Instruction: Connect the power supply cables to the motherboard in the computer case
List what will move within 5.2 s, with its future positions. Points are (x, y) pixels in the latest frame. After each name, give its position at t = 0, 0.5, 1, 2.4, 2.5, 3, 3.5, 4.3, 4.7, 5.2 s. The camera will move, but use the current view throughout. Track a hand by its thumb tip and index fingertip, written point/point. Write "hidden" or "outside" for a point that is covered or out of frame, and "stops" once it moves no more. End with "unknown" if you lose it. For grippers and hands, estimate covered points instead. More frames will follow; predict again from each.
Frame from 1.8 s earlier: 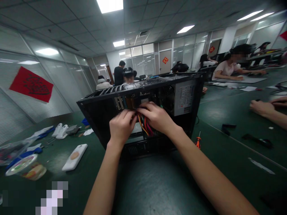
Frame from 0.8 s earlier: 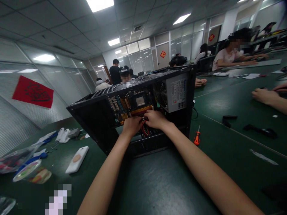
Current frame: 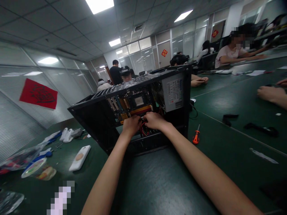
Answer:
left hand: (140, 121)/(140, 119) (141, 120)/(140, 119) (140, 121)/(140, 120) (140, 121)/(139, 120) (139, 121)/(139, 121) (141, 125)/(142, 126) (140, 120)/(142, 118) stops
right hand: (147, 123)/(145, 122) (147, 123)/(145, 122) (147, 123)/(145, 122) (145, 120)/(141, 119) (146, 120)/(141, 119) (147, 118)/(145, 117) (147, 119)/(146, 117) (150, 117)/(148, 117) (149, 117)/(148, 117) (149, 118)/(149, 119)

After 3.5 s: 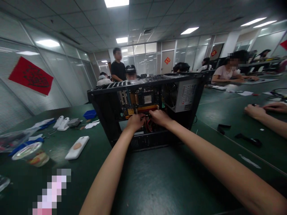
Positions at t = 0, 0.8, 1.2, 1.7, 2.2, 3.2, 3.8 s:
black open computer case: (147, 110) (147, 110) (147, 110) (147, 110) (146, 107) (147, 115) (144, 117)
left hand: (145, 118)/(146, 116) (146, 117)/(145, 116) (145, 117)/(145, 117) (146, 117)/(145, 118) (146, 117)/(145, 118) (137, 130)/(136, 136) (138, 132)/(136, 137)
right hand: (152, 118)/(151, 115) (154, 116)/(152, 116) (153, 116)/(152, 117) (153, 117)/(152, 118) (154, 117)/(153, 118) (161, 133)/(165, 133) (166, 132)/(168, 132)

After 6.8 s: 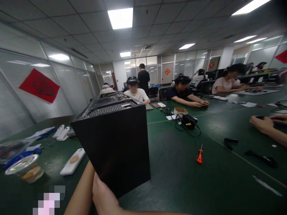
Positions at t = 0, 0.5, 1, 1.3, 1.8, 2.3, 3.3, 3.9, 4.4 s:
black open computer case: (114, 140) (113, 141) (135, 129) (136, 124) (143, 121) (143, 120) (141, 121) (140, 121) (141, 124)
right hand: (90, 186)/(92, 173) (101, 187)/(100, 172) (133, 183)/(130, 167) (156, 168)/(149, 158) (176, 149)/(170, 145) (161, 140)/(166, 139) (159, 136)/(165, 137) (159, 137)/(165, 137) (159, 141)/(167, 140)

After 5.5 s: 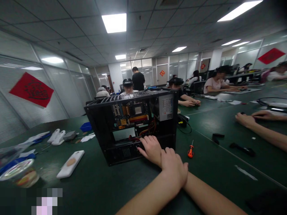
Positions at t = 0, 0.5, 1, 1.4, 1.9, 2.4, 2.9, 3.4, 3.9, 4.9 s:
multicolored power cable bundle with black connector: (143, 131) (143, 131) (143, 131) (143, 131) (143, 131) (143, 131) (143, 131) (143, 131) (143, 129) (142, 122)
left hand: (195, 169)/(188, 164) (200, 170)/(185, 168) (238, 204)/(210, 183) (230, 197)/(210, 185) (188, 170)/(180, 166) (210, 186)/(196, 176) (221, 194)/(208, 185) (231, 208)/(210, 190) (145, 138)/(147, 132) (137, 131)/(137, 115)
right hand: (139, 148)/(140, 141) (141, 147)/(140, 140) (142, 147)/(140, 140) (142, 147)/(140, 140) (141, 146)/(140, 141) (141, 147)/(140, 140) (139, 148)/(140, 140) (137, 144)/(139, 136) (133, 133)/(135, 133) (137, 124)/(142, 130)

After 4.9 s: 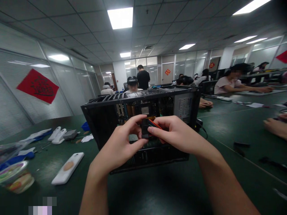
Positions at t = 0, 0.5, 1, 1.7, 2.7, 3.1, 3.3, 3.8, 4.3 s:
multicolored power cable bundle with black connector: (152, 125) (148, 129) (152, 129) (150, 134) (159, 126) (158, 127) (155, 125) (147, 135) (148, 135)
left hand: (146, 139)/(146, 117) (146, 138)/(146, 117) (150, 138)/(149, 118) (148, 145)/(152, 124) (153, 128)/(154, 117) (149, 126)/(149, 120) (146, 125)/(146, 120) (141, 130)/(142, 127) (146, 131)/(146, 130)
right hand: (147, 130)/(153, 138) (143, 130)/(146, 137) (149, 131)/(149, 138) (148, 142)/(142, 143) (151, 127)/(149, 128) (149, 122)/(147, 124) (157, 112)/(149, 110) (153, 128)/(149, 126) (153, 131)/(152, 129)

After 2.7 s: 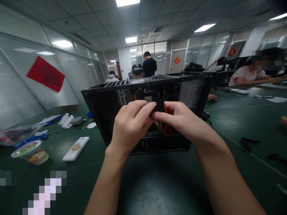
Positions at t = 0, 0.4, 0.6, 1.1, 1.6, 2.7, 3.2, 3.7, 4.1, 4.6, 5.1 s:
multicolored power cable bundle with black connector: (160, 115) (158, 116) (156, 114) (148, 124) (150, 125) (147, 126) (149, 125) stops
left hand: (153, 116)/(155, 105) (149, 114)/(150, 108) (146, 114)/(147, 108) (142, 119)/(143, 116) (147, 121)/(148, 120) (144, 120)/(141, 120) (148, 118)/(146, 124) (149, 126)/(146, 129) (151, 127)/(148, 132) (150, 128)/(148, 131) (150, 127)/(147, 130)
right hand: (151, 115)/(149, 116) (149, 110)/(147, 112) (159, 100)/(151, 98) (155, 118)/(151, 115) (155, 121)/(154, 119) (153, 124)/(153, 122) (153, 118)/(152, 117) (155, 119)/(149, 117) (155, 119)/(150, 117) (155, 118)/(152, 117) (155, 118)/(152, 117)

